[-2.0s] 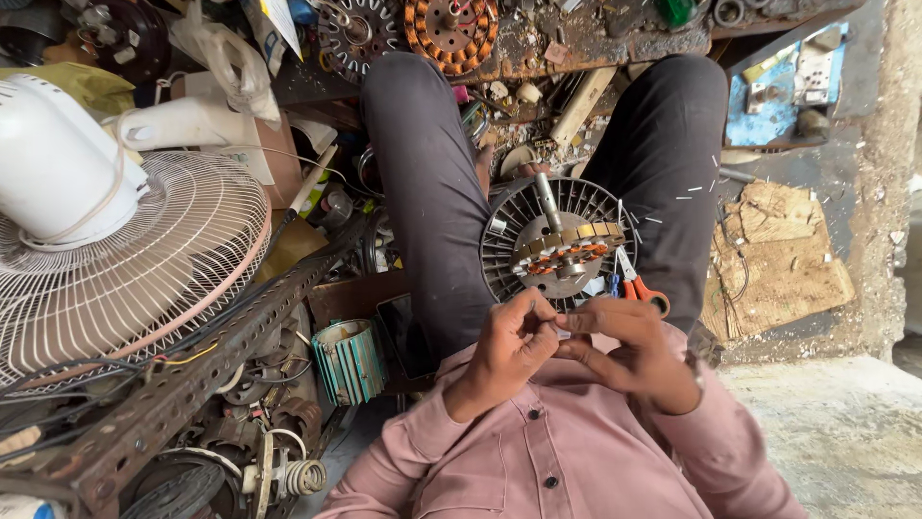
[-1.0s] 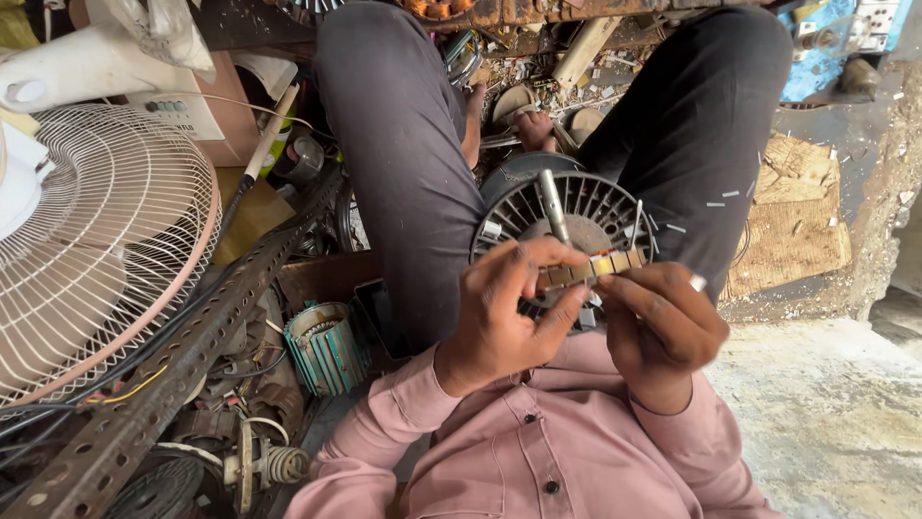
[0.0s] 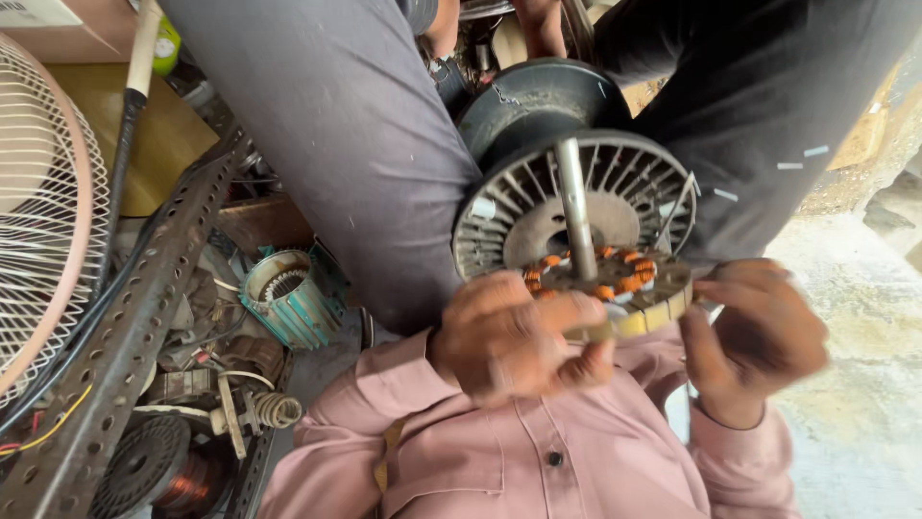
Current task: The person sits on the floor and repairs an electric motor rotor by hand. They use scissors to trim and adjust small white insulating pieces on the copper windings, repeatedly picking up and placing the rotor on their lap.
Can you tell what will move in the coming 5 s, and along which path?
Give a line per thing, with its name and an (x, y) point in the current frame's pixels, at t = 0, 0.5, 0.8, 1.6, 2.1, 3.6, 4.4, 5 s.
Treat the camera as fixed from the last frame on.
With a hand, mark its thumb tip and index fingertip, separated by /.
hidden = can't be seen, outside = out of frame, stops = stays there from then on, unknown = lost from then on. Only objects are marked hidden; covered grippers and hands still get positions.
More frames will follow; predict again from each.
copper-wound motor rotor with steel shaft: (598, 294) (600, 296) (600, 296) (600, 296) (600, 296) (603, 287) (602, 275) (586, 245)
small white insulating piece: hidden (612, 243) (584, 293) (578, 300) (571, 321) hidden hidden hidden
left hand: (610, 334)/(554, 342) (546, 303)/(514, 292) (591, 329)/(574, 309) (576, 333)/(562, 330) (564, 314)/(549, 320) (608, 332)/(589, 292) (567, 305)/(524, 291) (554, 240)/(521, 235)
right hand: (675, 303)/(703, 281) (598, 275)/(602, 272) (591, 283)/(598, 271) (586, 282)/(586, 290) (579, 330)/(583, 326) (631, 319)/(710, 298) outside outside

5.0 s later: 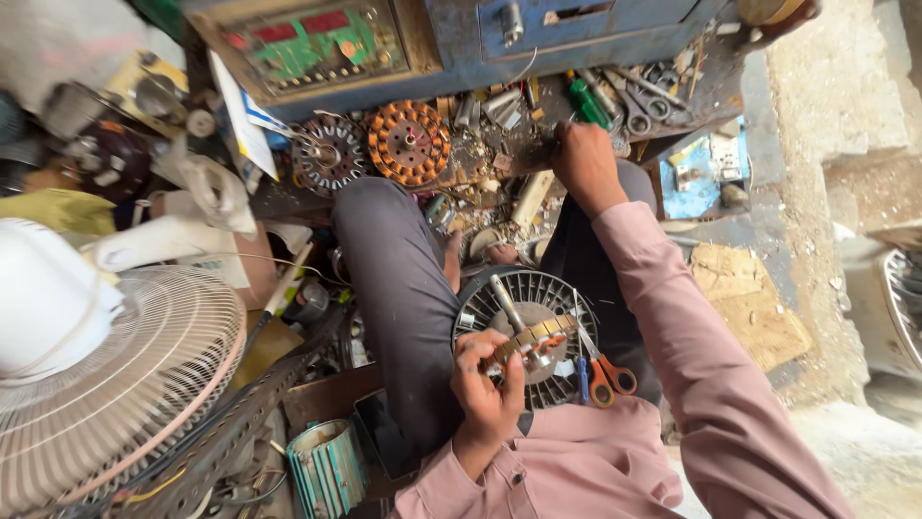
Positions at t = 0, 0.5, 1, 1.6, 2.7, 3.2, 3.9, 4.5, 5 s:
copper-wound motor rotor with steel shaft: (530, 343) (523, 333) (523, 333) (523, 333) (523, 333) (523, 333) (528, 322) (529, 349) (541, 372)
small white insulating piece: hidden hidden hidden hidden (543, 413) (538, 425) (525, 320) hidden hidden
left hand: (516, 353)/(491, 344) (462, 368)/(440, 341) (478, 378)/(472, 366) (484, 386)/(479, 378) (537, 422)/(533, 417) (533, 426)/(529, 429) (510, 317)/(514, 281) (535, 356)/(507, 311) (552, 393)/(493, 351)
right hand: (542, 122)/(544, 119) (527, 131)/(528, 117) (543, 118)/(536, 107) (556, 124)/(552, 117) (546, 417)/(549, 418) (545, 420)/(541, 427) (524, 319)/(538, 319) (546, 348)/(576, 323) (567, 389)/(583, 351)

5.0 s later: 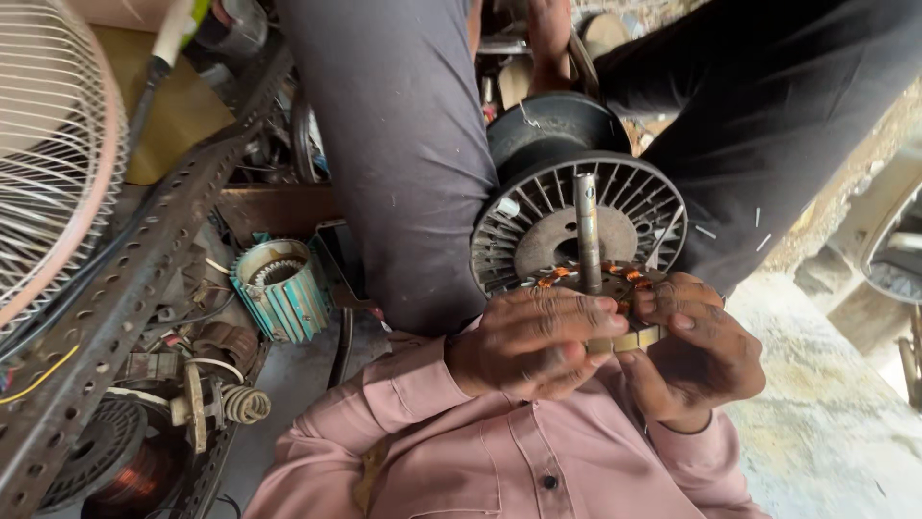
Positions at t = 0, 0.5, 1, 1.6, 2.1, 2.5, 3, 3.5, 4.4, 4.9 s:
copper-wound motor rotor with steel shaft: (598, 310) (590, 254) hidden hidden hidden hidden hidden (604, 224) (611, 261) (611, 261)
bunch of white insulating pieces: hidden hidden hidden hidden hidden hidden outside (679, 278) (626, 301) (626, 301)
small white insulating piece: hidden hidden hidden hidden hidden hidden hidden hidden (611, 332) (582, 338)
left hand: (607, 350)/(572, 335) (577, 274)/(543, 220) (404, 223)/(392, 191) (273, 281)/(260, 259) (307, 266)/(292, 249) (315, 257)/(295, 241) (329, 255)/(304, 237) (584, 232)/(560, 202) (599, 360)/(595, 335) (580, 357)/(572, 357)
right hand: (624, 343)/(675, 314) (603, 268)/(638, 242) outside outside outside outside outside (671, 256)/(686, 227) (609, 329)/(608, 309) (586, 323)/(585, 325)

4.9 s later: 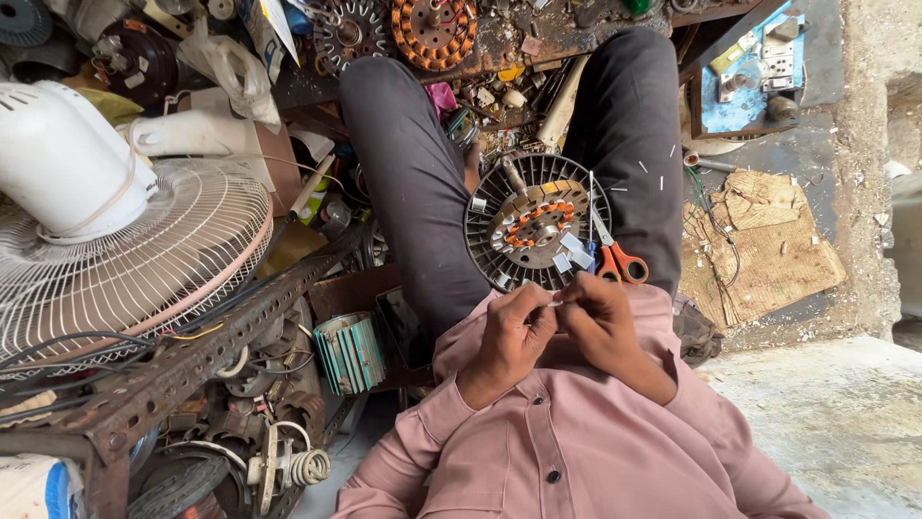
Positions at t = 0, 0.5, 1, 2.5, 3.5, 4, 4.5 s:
small white insulating piece: (556, 301) (539, 299) (537, 209) hidden hidden hidden hidden
small white insulating piece: hidden hidden hidden hidden (530, 272) (544, 298) (536, 305)
left hand: (552, 305)/(545, 305) (536, 296)/(533, 301) (505, 207)/(510, 179) (504, 278)/(478, 264) (524, 283)/(517, 275) (538, 307)/(535, 301) (527, 308)/(521, 314)
right hand: (563, 301)/(562, 302) (547, 308)/(548, 299) (531, 211)/(544, 204) (586, 282)/(585, 267) (543, 282)/(542, 274) (555, 300)/(552, 305) (542, 314)/(537, 311)

